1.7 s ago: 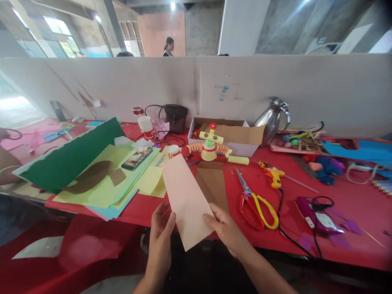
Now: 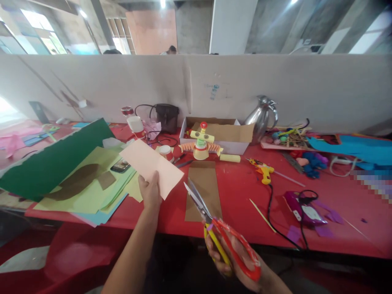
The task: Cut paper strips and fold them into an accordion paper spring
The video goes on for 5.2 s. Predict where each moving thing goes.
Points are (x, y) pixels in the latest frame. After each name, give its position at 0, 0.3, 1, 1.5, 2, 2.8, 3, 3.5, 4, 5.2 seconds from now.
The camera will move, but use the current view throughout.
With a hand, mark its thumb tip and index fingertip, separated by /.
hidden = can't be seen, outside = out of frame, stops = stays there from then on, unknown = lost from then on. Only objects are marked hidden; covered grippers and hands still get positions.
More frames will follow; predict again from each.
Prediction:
scissors with red and yellow handles: (219, 233) (219, 227) (217, 224) (216, 226) (222, 228) (217, 224) (218, 225) (216, 220) (221, 220) (223, 216)
long folded pale pink paper: (152, 167) (153, 167) (159, 165) (158, 162) (160, 163) (166, 165) (167, 165) (173, 172) (183, 183) (185, 201)
left hand: (158, 171)/(149, 169) (158, 171)/(149, 170) (165, 172)/(156, 166) (167, 172)/(157, 165) (167, 173)/(158, 166) (171, 175)/(162, 165) (172, 175)/(163, 165) (174, 181)/(168, 171) (182, 189)/(174, 175) (176, 193)/(179, 186)
right hand: (233, 235)/(210, 230) (234, 223)/(210, 223) (239, 219)/(203, 219) (237, 216)/(204, 222) (243, 218)/(209, 221) (238, 215)/(207, 219) (240, 216)/(208, 221) (237, 209)/(207, 218) (241, 209)/(211, 219) (241, 208)/(209, 212)

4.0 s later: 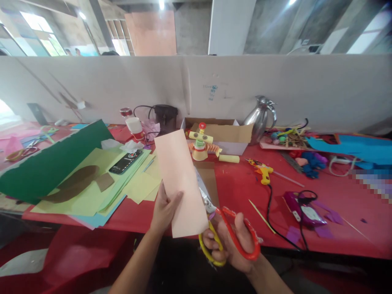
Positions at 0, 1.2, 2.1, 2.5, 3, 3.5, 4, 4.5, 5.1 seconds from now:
scissors with red and yellow handles: (219, 222) (221, 218) (221, 222) (221, 223) (222, 218) (224, 213) (227, 209) (236, 196) (242, 188)
long folded pale pink paper: (181, 185) (183, 203) (180, 208) (181, 213) (183, 214) (188, 215) (193, 224) (156, 208) (150, 193)
left hand: (180, 191)/(172, 177) (174, 195)/(177, 187) (168, 193)/(173, 188) (172, 196)/(176, 192) (178, 190)/(182, 186) (180, 198)/(184, 194) (185, 206)/(190, 203) (153, 193)/(155, 194) (150, 183)/(149, 183)

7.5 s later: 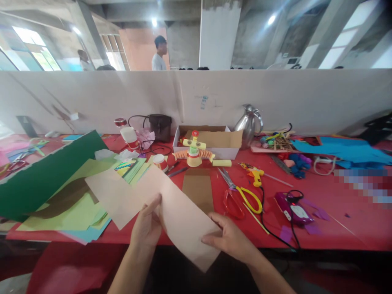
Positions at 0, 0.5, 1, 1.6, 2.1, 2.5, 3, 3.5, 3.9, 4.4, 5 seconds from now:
long folded pale pink paper: (183, 217) (184, 212) (179, 219) (179, 203) (182, 202) (183, 202) (186, 204) (184, 196) (174, 190) (175, 190) (179, 191)
left hand: (162, 197)/(157, 193) (139, 210)/(138, 205) (133, 221)/(132, 215) (133, 210)/(130, 208) (136, 204)/(127, 203) (136, 202)/(128, 199) (140, 202)/(135, 204) (146, 193)/(141, 195) (200, 202)/(195, 197) (189, 200)/(185, 202) (158, 190)/(153, 193)
right hand: (202, 240)/(201, 226) (223, 214)/(223, 208) (228, 224)/(225, 217) (230, 215)/(231, 211) (231, 206)/(236, 205) (230, 207)/(233, 203) (230, 207)/(233, 204) (222, 200)/(224, 196) (211, 202)/(212, 199) (207, 204)/(207, 201) (216, 209)/(218, 202)

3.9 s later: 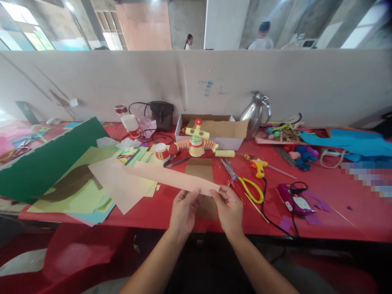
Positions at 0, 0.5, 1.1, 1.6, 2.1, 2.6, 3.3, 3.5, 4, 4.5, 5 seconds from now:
scissors with red and yellow handles: (240, 183) (240, 183) (240, 183) (240, 183) (240, 183) (238, 183) (220, 236) (218, 235) (219, 235) (217, 230) (220, 233)
long folded pale pink paper: (175, 178) (176, 178) (180, 179) (185, 184) (183, 184) (145, 175) (160, 167) (157, 168) (155, 167) (159, 163) (154, 157)
left hand: (202, 190)/(197, 185) (190, 187)/(186, 189) (159, 178)/(155, 181) (146, 173)/(144, 174) (192, 191)/(189, 186) (161, 184)/(158, 183) (167, 170)/(157, 164) (165, 170)/(154, 165) (163, 170)/(152, 164) (174, 178)/(162, 162) (176, 186)/(160, 162)
right hand: (212, 190)/(213, 187) (208, 192)/(208, 189) (217, 197)/(219, 190) (221, 198)/(224, 191) (215, 216)/(204, 213) (239, 192)/(240, 179) (240, 246)/(211, 235) (242, 241)/(209, 236) (244, 235)/(210, 237) (238, 218)/(206, 230) (239, 223)/(207, 235)

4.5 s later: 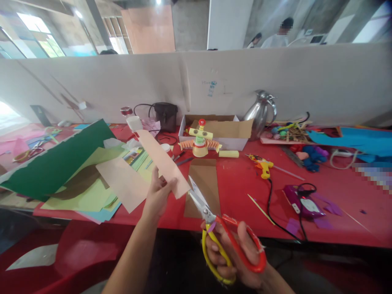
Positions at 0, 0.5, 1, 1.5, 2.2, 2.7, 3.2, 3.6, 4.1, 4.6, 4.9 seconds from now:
scissors with red and yellow handles: (220, 231) (223, 234) (223, 233) (225, 234) (226, 231) (226, 229) (229, 227) (229, 225) (226, 228) (225, 233) (227, 231)
long folded pale pink paper: (163, 163) (158, 158) (161, 160) (172, 164) (184, 173) (184, 177) (186, 176) (192, 184) (187, 185) (188, 189) (190, 193)
left hand: (177, 178)/(166, 162) (179, 186)/(164, 162) (184, 192)/(171, 167) (189, 199)/(179, 169) (180, 177)/(179, 173) (182, 183)/(177, 170) (187, 189)/(180, 171) (190, 190)/(186, 177) (185, 179)/(183, 171) (186, 178)/(184, 177) (184, 183)/(180, 176)
right hand: (242, 220)/(209, 230) (243, 224)/(210, 236) (245, 222)/(211, 235) (248, 222)/(210, 234) (248, 223)/(212, 232) (249, 220)/(212, 229) (253, 219)/(220, 231) (251, 218)/(217, 227) (248, 225)/(217, 237) (245, 231)/(219, 249) (249, 227)/(219, 241)

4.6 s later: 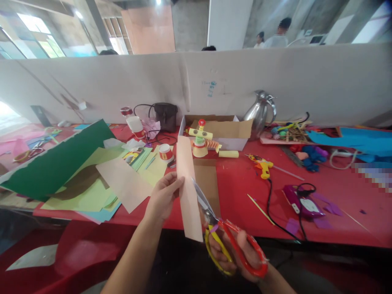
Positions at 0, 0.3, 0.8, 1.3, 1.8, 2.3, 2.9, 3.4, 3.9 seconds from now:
scissors with red and yellow handles: (224, 233) (227, 231) (228, 231) (228, 229) (229, 229) (226, 224) (237, 231) (235, 241) (234, 245)
long folded pale pink paper: (188, 189) (190, 193) (188, 191) (193, 202) (193, 203) (196, 209) (189, 202) (185, 193) (180, 190)
left hand: (186, 178)/(184, 177) (183, 183)/(180, 176) (181, 186)/(178, 170) (188, 192)/(187, 173) (189, 191)/(189, 178) (189, 183)/(192, 184) (181, 180)/(180, 178) (176, 176)/(175, 173) (178, 177)/(175, 173)
right hand: (245, 231)/(219, 249) (248, 227)/(218, 241) (252, 227)/(217, 239) (250, 223)/(216, 237) (251, 224)/(215, 231) (245, 219)/(214, 231) (266, 230)/(221, 231) (265, 241)/(224, 243) (262, 242)/(221, 248)

